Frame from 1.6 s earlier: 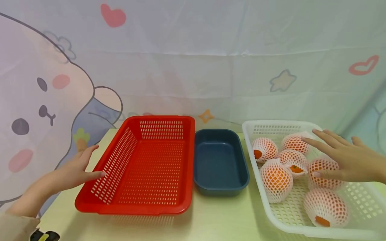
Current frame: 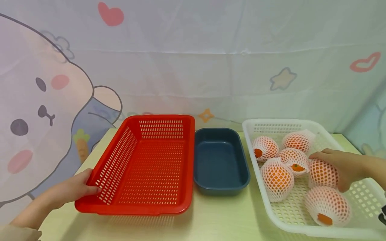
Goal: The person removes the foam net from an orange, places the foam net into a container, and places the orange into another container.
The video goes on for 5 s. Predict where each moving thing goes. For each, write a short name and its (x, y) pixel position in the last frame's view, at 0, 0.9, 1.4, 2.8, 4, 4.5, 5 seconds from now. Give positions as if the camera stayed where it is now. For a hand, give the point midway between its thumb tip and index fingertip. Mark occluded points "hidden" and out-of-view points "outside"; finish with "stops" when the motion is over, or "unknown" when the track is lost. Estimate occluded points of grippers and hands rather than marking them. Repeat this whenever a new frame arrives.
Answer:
orange: (324, 173) (324, 174) (323, 173) (325, 150) (293, 132) (281, 127) (267, 127)
white foam net: (323, 174) (323, 174) (322, 174) (323, 151) (289, 134) (278, 128) (264, 129)
right hand: (316, 170) (313, 173) (312, 172) (314, 151) (282, 135) (271, 130) (260, 128)

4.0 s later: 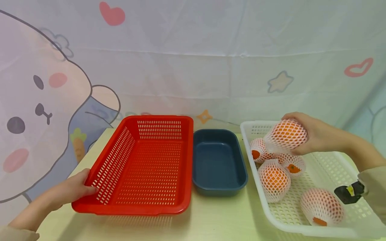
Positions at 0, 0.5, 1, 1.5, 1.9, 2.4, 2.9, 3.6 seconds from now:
orange: (289, 134) (279, 129) (265, 129) (254, 129) (247, 127) (238, 127) (234, 127) (232, 126)
white foam net: (286, 135) (276, 129) (262, 130) (251, 130) (243, 129) (235, 128) (230, 128) (228, 127)
left hand: (102, 180) (102, 181) (102, 180) (103, 180) (103, 180) (103, 180) (107, 166) (141, 147)
right hand: (279, 136) (269, 131) (258, 129) (247, 129) (241, 128) (233, 128) (229, 128) (227, 127)

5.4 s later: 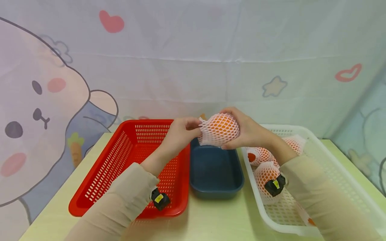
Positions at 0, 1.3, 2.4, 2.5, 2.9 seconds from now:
orange: (223, 129) (219, 126) (210, 125) (209, 125) (204, 125)
left hand: (204, 128) (208, 124) (202, 121) (201, 121) (198, 119)

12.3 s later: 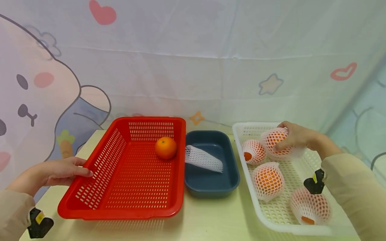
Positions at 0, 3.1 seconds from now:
orange in white foam net: (279, 143) (226, 128)
right hand: (268, 139) (222, 128)

